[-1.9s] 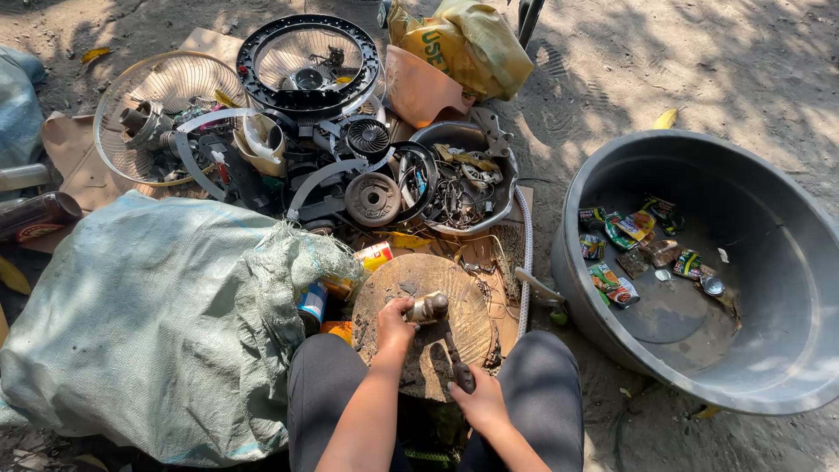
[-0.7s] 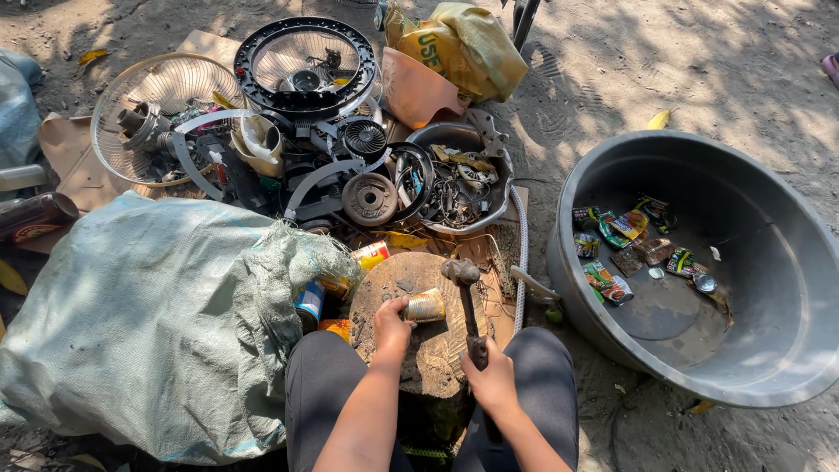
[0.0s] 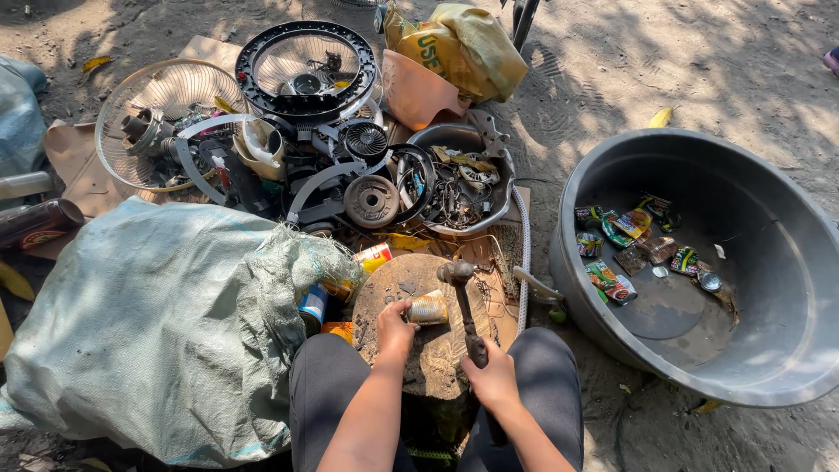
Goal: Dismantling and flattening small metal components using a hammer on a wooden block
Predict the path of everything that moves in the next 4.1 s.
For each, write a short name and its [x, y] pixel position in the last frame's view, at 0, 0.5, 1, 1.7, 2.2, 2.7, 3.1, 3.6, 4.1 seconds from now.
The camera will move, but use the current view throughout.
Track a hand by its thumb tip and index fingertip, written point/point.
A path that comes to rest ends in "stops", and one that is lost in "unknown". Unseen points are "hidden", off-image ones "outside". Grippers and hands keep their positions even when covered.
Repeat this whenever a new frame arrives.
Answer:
ball-peen hammer: [469, 325] [471, 339] [469, 325] [457, 339] [457, 340] [456, 343] [457, 343] [485, 298] [465, 336]
right hand: [466, 360]/[469, 356] [466, 371]/[469, 371] [460, 353]/[465, 353] [455, 368]/[460, 368] [456, 371]/[462, 368] [456, 375]/[459, 375] [456, 374]/[460, 373] [471, 328]/[478, 329] [463, 367]/[474, 372]

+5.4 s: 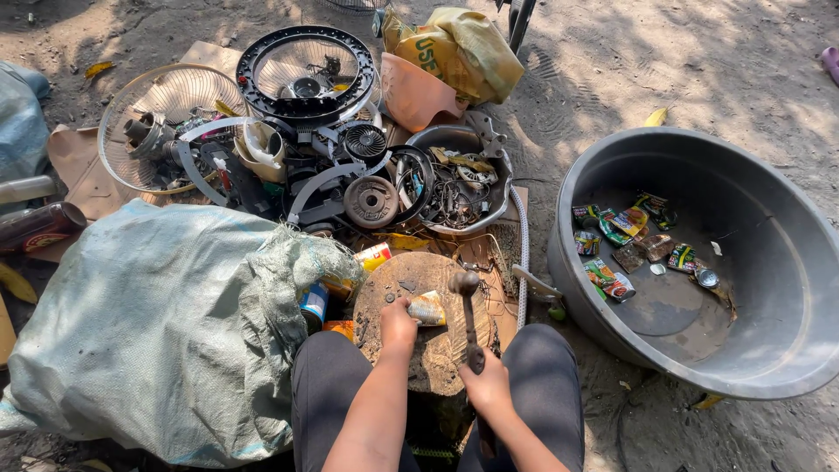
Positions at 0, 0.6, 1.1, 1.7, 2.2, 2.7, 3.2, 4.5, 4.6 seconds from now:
ball-peen hammer: [472, 336] [478, 328] [458, 337] [463, 348] [476, 347] [477, 346] [478, 346] [463, 311] [457, 316]
right hand: [465, 368]/[467, 370] [475, 363]/[474, 361] [457, 368]/[462, 368] [469, 383]/[472, 384] [479, 376]/[482, 380] [478, 375]/[481, 380] [480, 378]/[483, 375] [460, 349]/[464, 348] [455, 349]/[458, 347]

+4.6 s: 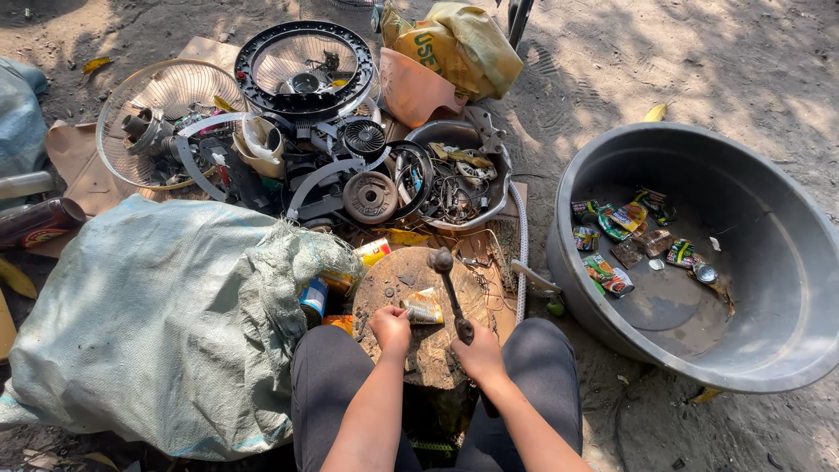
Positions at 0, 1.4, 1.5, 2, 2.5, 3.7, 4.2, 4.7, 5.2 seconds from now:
ball-peen hammer: [458, 312] [468, 311] [469, 313] [461, 336] [455, 334] [463, 338] [471, 342] [469, 338] [458, 321]
right hand: [455, 345]/[458, 343] [468, 347]/[475, 349] [469, 348]/[476, 351] [461, 368]/[470, 369] [460, 364]/[459, 369] [462, 371]/[470, 374] [468, 372]/[474, 376] [465, 363]/[470, 377] [455, 349]/[457, 356]

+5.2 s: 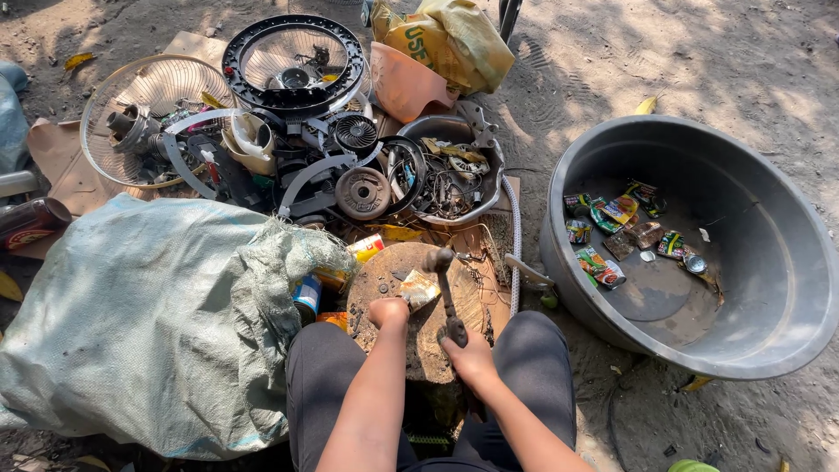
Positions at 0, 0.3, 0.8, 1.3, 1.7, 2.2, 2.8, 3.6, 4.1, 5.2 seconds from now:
ball-peen hammer: [451, 315] [455, 327] [459, 319] [448, 329] [449, 315] [446, 325] [442, 329] [456, 346] [456, 326] [449, 332]
right hand: [448, 343]/[450, 350] [456, 358]/[464, 365] [459, 351]/[465, 359] [451, 358]/[460, 367] [449, 347]/[453, 352] [451, 357]/[458, 362] [449, 361]/[456, 365] [459, 378]/[468, 384] [459, 361]/[467, 368] [458, 363]/[466, 368]

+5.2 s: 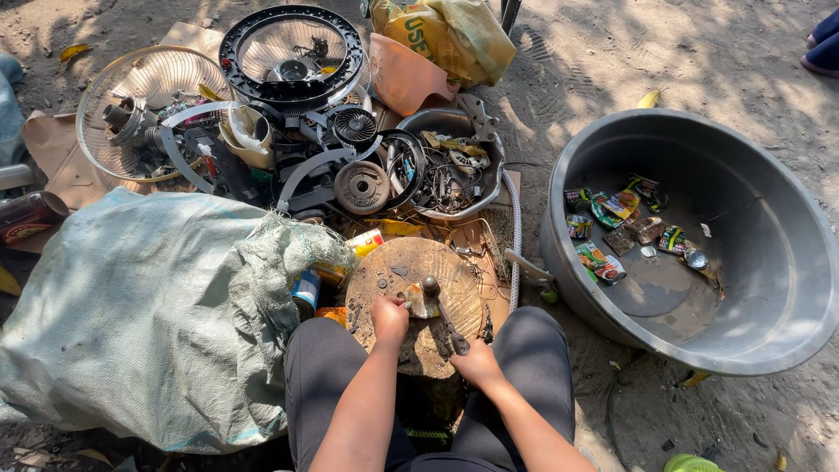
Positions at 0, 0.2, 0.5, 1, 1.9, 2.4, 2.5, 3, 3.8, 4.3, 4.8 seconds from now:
ball-peen hammer: [448, 328] [448, 329] [451, 322] [451, 333] [462, 322] [464, 320] [464, 321] [465, 324] [465, 322] [470, 326] [460, 306]
left hand: [403, 308]/[406, 307] [403, 309]/[405, 307] [403, 307]/[403, 308] [403, 307]/[402, 308] [404, 305]/[403, 307] [410, 320]/[405, 296] [400, 326]/[403, 295] [407, 305]/[404, 298] [400, 307]/[398, 306] [403, 297]/[404, 298] [407, 300]/[407, 299]
right hand: [456, 359]/[465, 364] [448, 361]/[456, 365] [455, 356]/[462, 359] [451, 365]/[457, 368] [467, 353]/[472, 358] [465, 354]/[470, 353] [463, 355]/[469, 355] [466, 358]/[471, 359] [464, 353]/[470, 352] [470, 355]/[474, 360] [456, 339]/[463, 336]

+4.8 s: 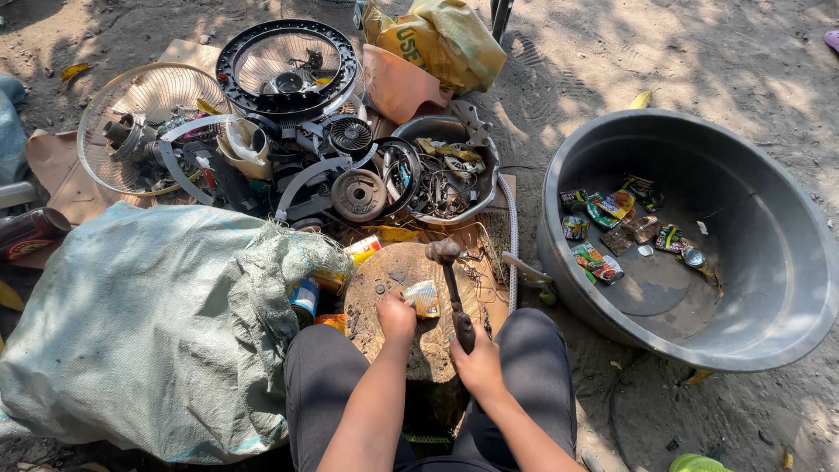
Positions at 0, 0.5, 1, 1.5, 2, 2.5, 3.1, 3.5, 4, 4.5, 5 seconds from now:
ball-peen hammer: [458, 309] [449, 331] [455, 309] [446, 329] [455, 332] [454, 334] [444, 330] [454, 326] [459, 341] [452, 318] [449, 331]
right hand: [454, 343]/[461, 340] [451, 363]/[459, 361] [453, 343]/[459, 346] [455, 360]/[460, 359] [455, 366]/[462, 368] [460, 367]/[463, 369] [453, 365]/[455, 359] [461, 363]/[463, 362] [462, 378]/[468, 382] [453, 354]/[458, 353] [459, 370]/[460, 369]

